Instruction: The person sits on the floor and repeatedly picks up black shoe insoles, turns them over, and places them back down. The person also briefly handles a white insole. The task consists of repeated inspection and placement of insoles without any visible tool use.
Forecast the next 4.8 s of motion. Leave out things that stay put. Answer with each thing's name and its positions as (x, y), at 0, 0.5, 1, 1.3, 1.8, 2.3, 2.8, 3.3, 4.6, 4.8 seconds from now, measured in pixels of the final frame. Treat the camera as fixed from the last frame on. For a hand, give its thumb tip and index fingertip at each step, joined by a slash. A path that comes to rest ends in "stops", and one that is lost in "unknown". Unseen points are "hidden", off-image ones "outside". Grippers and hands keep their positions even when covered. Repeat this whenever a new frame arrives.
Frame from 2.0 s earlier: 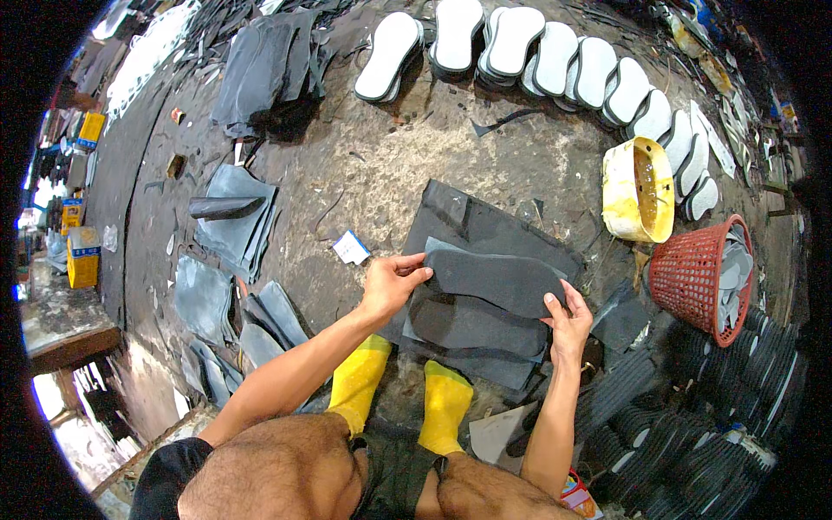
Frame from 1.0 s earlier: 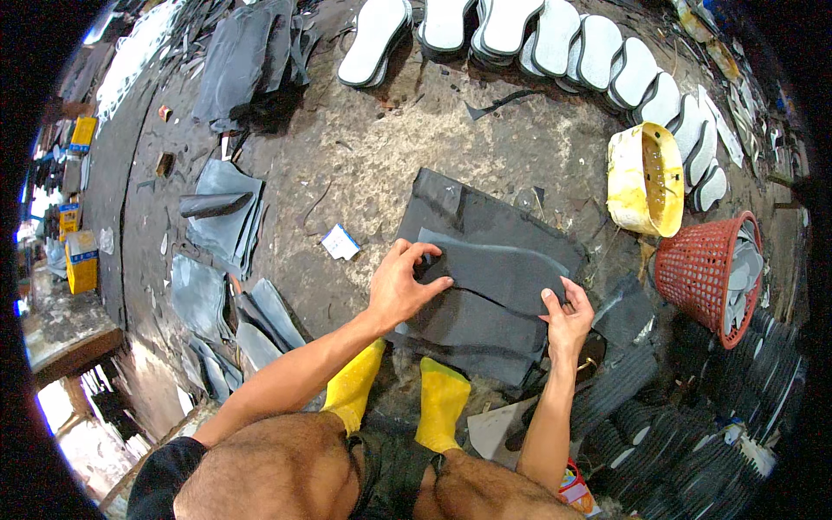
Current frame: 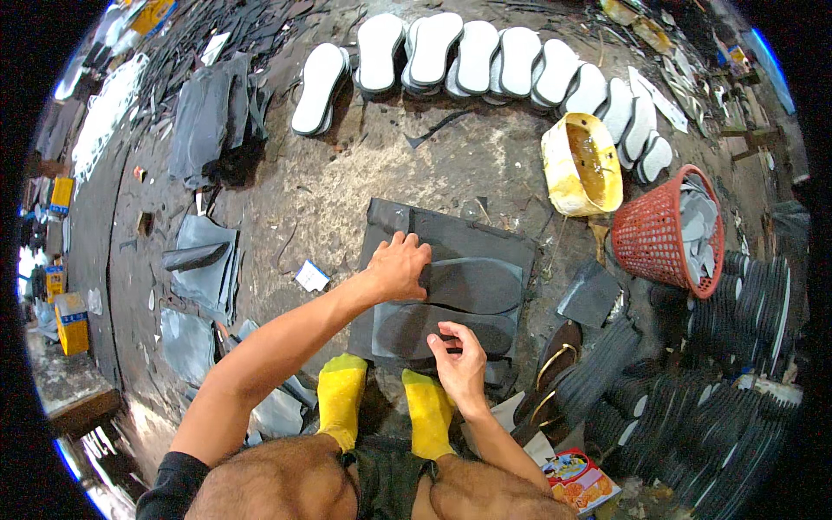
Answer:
dark grey rubber sheet: (445, 308) (464, 272) (432, 198) (413, 167) (433, 232) (430, 252) (402, 227) (410, 321) (454, 305) (433, 304)
left hand: (421, 300)/(424, 261) (425, 367)/(457, 335) (395, 283)/(384, 244) (365, 264)/(355, 236) (378, 348)/(367, 279) (365, 364)/(359, 303) (368, 323)/(371, 288) (371, 336)/(375, 263) (398, 343)/(392, 302) (394, 353)/(392, 307)
right hand: (433, 339)/(442, 328) (477, 282)/(468, 280) (454, 263)/(479, 218) (456, 281)/(478, 238) (579, 208)/(591, 191) (589, 253)/(599, 241) (521, 197)/(594, 160) (495, 327)/(472, 306) (362, 319)/(349, 287) (420, 290)/(414, 250)

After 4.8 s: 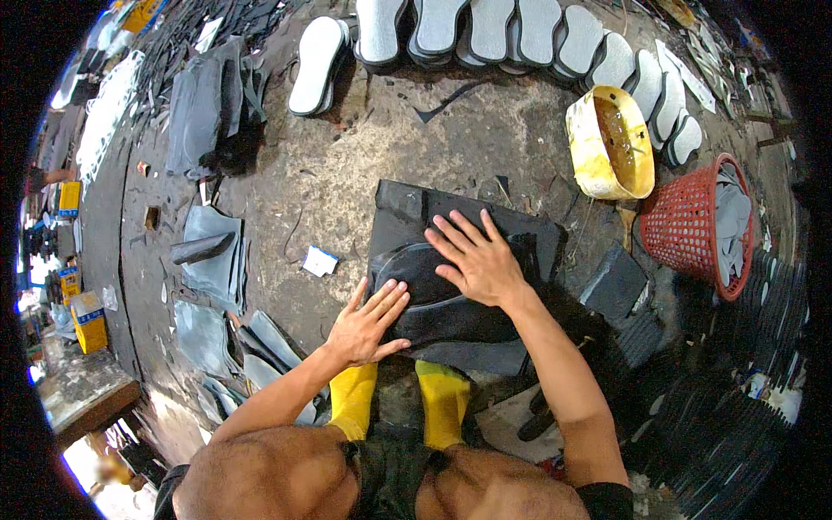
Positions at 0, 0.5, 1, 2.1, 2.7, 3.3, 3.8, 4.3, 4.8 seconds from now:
dark grey rubber sheet: (449, 292) (456, 292) (440, 307) (188, 106) stops
blue-grey rubber sheet: (203, 248) (203, 248) (203, 248) (211, 241) (450, 263) (455, 278) (464, 284) (451, 287) (463, 288)
left hand: (408, 342)/(406, 295) (393, 300)/(374, 267) (347, 282)/(363, 280) (204, 231)/(206, 247) (450, 329)/(455, 306) (414, 329)/(402, 282) (398, 315)/(386, 280) (324, 262)/(377, 222) (400, 265)/(393, 230)
right hand: (435, 276)/(428, 234) (576, 203)/(578, 189) (545, 269)/(530, 262) (530, 279)/(537, 262) (500, 298)/(544, 273) (514, 311)/(527, 290) (532, 285)/(548, 262) (516, 252)/(521, 226) (531, 301)/(543, 286)

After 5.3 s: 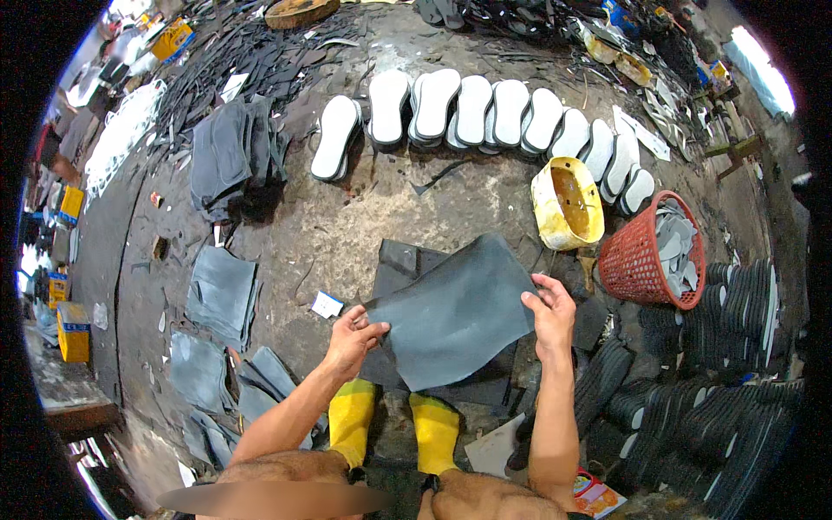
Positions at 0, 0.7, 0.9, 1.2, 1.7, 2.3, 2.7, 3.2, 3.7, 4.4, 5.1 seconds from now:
blue-grey rubber sheet: (452, 312) (442, 329) (442, 329) (442, 329) (442, 329) (442, 329) (442, 329) (442, 329) (442, 329) (421, 321) (429, 246)
black insole with white side: (387, 105) (387, 105) (387, 105) (387, 105) (386, 101) (457, 212) (455, 313) (452, 312) (450, 313) hidden hidden
left hand: (385, 324)/(373, 302) (362, 341)/(354, 315) (343, 365)/(339, 347) (345, 363)/(339, 347) (338, 359)/(329, 343) (362, 247)/(364, 233) (391, 307)/(390, 299) (391, 302)/(387, 294) (390, 300)/(385, 293) (423, 378)/(431, 364) (393, 292)/(387, 271)
right hand: (525, 304)/(534, 284) (600, 176)/(608, 168) (564, 136)/(568, 129) (409, 124)/(439, 93) (360, 133)/(397, 109) (528, 189)/(521, 171) (524, 305)/(529, 300) (505, 321)/(515, 309) (501, 322)/(512, 312) (489, 318)/(462, 321) (471, 284)/(477, 248)

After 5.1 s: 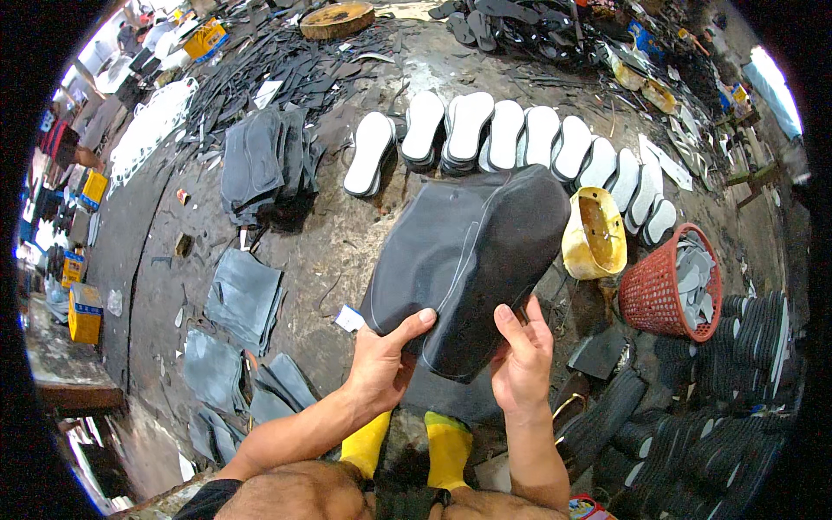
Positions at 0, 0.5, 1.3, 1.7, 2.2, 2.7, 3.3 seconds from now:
blue-grey rubber sheet: (462, 270) (527, 311) (482, 369) (469, 372) (472, 359) stops
black insole with white side: hidden hidden (516, 343) (568, 352) (556, 352) (493, 326) (477, 339)
left hand: (424, 313)/(419, 292) (442, 370)/(417, 323) (447, 354)/(456, 323) (450, 373)/(469, 333) (428, 355)/(412, 315) (413, 322)/(408, 306) (415, 337)/(411, 330)
right hand: (501, 310)/(508, 276) (511, 341)/(546, 309) (512, 370)/(536, 332) (565, 368)/(568, 323) (536, 383)/(563, 341) (564, 319)/(574, 301) (530, 340)/(539, 329)

